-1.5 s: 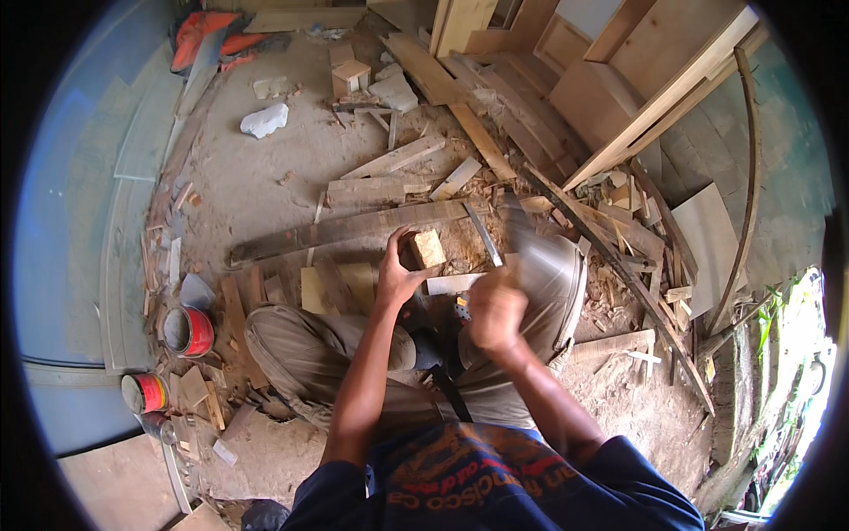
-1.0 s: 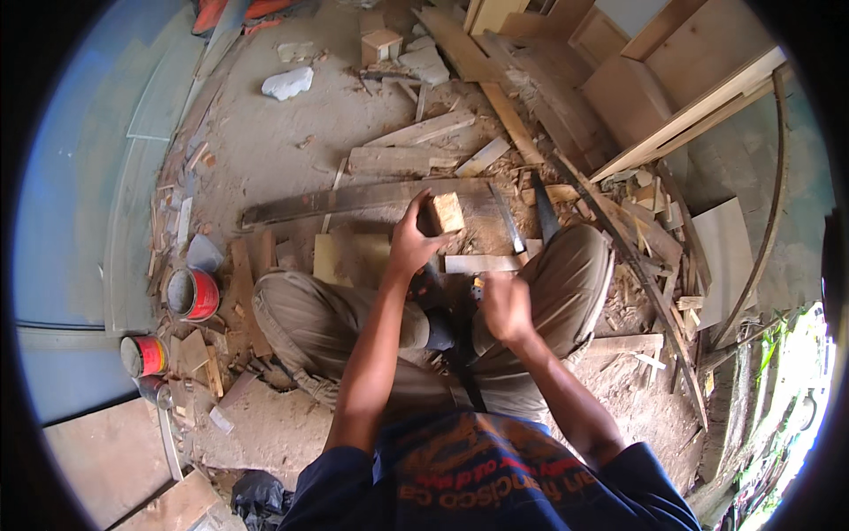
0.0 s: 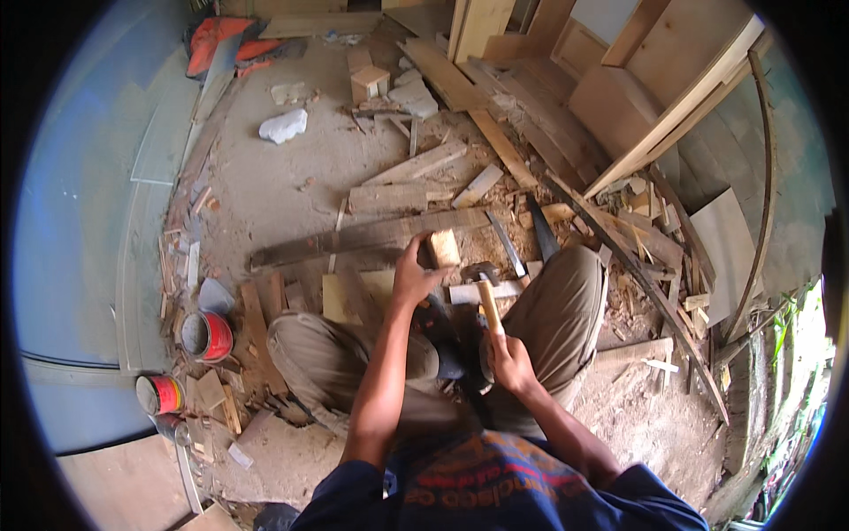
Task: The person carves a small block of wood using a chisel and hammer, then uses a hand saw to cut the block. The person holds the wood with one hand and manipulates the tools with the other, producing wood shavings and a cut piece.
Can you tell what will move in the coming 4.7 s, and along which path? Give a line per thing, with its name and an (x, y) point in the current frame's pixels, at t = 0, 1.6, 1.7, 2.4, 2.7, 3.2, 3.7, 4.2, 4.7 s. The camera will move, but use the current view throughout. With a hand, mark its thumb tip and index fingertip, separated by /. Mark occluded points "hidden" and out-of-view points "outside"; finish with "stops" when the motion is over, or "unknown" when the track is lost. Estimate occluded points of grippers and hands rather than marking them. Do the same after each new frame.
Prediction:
claw hammer with wooden handle: (488, 304) (649, 281) (638, 296) (476, 305) (446, 310) (472, 309) (442, 266) (435, 281) (425, 301)
light brown wooden block: (440, 254) (428, 260) (432, 259) (371, 228) (365, 238) (375, 232) (377, 300) (387, 295) (449, 280)
left hand: (451, 264)/(429, 230) (437, 274)/(418, 240) (443, 272)/(424, 237) (331, 180)/(342, 135) (291, 163)/(349, 119) (312, 162)/(339, 129) (314, 279)/(306, 267) (324, 267)/(331, 260) (382, 301)/(354, 302)
right hand: (495, 324)/(490, 349) (584, 310)/(535, 319) (551, 311)/(519, 313) (459, 321)/(472, 340) (432, 331)/(450, 348) (460, 315)/(464, 336) (434, 271)/(447, 284) (397, 320)/(410, 300) (439, 281)/(444, 283)

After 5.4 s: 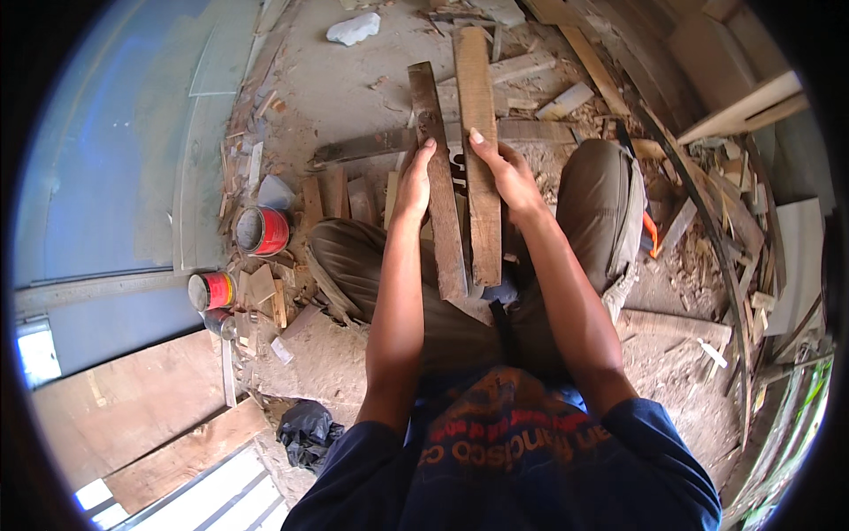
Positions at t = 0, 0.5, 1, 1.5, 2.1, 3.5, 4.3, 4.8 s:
light brown wooden block: (480, 157) (481, 175) (483, 181) (480, 189) (478, 174) (487, 214) (487, 196) (486, 197)
dark weathered wooden block: (436, 179) (454, 185) (458, 189) (456, 194) (453, 178) (462, 219) (463, 201) (461, 201)
left hand: (428, 140)/(430, 136) (446, 143)/(442, 141) (451, 141)/(447, 145) (446, 145)/(441, 152) (446, 142)/(442, 138) (462, 167)/(466, 169) (463, 149)/(460, 151) (461, 149)/(460, 152)
right hand: (475, 135)/(476, 149) (478, 154)/(479, 172) (481, 151)/(479, 172) (474, 161)/(477, 181) (477, 158)/(475, 172) (478, 173)/(462, 179) (479, 160)/(461, 169) (476, 162)/(461, 177)

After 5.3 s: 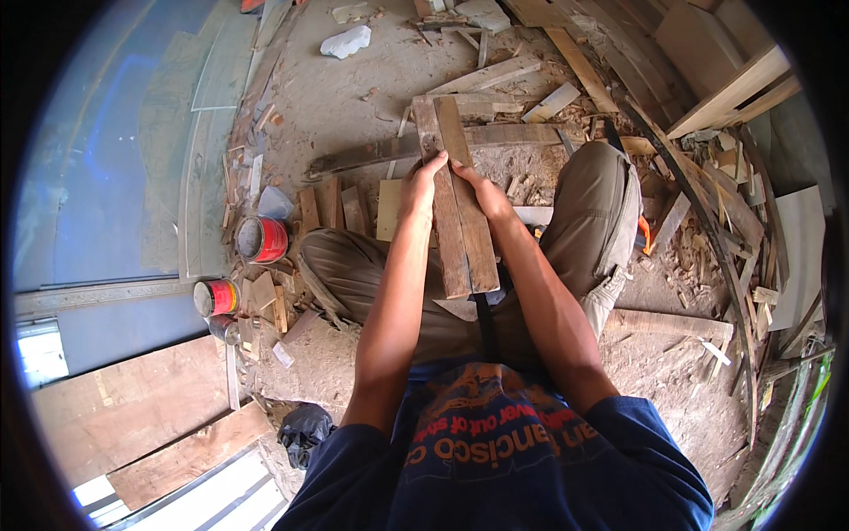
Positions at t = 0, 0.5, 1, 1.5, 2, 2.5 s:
light brown wooden block: (467, 195) (451, 147) (481, 133) (471, 200) (454, 207) (455, 211)
dark weathered wooden block: (443, 199) (414, 157) (430, 139) (445, 208) (433, 216) (434, 222)
left hand: (441, 152)/(440, 151) (432, 180)/(412, 143) (447, 193)/(414, 137) (436, 167)/(436, 166) (419, 165)/(431, 170) (421, 170)/(432, 176)
right hand: (455, 167)/(451, 185) (441, 195)/(450, 162) (452, 210)/(460, 158) (452, 175)/(463, 189) (441, 184)/(436, 198) (441, 185)/(436, 200)

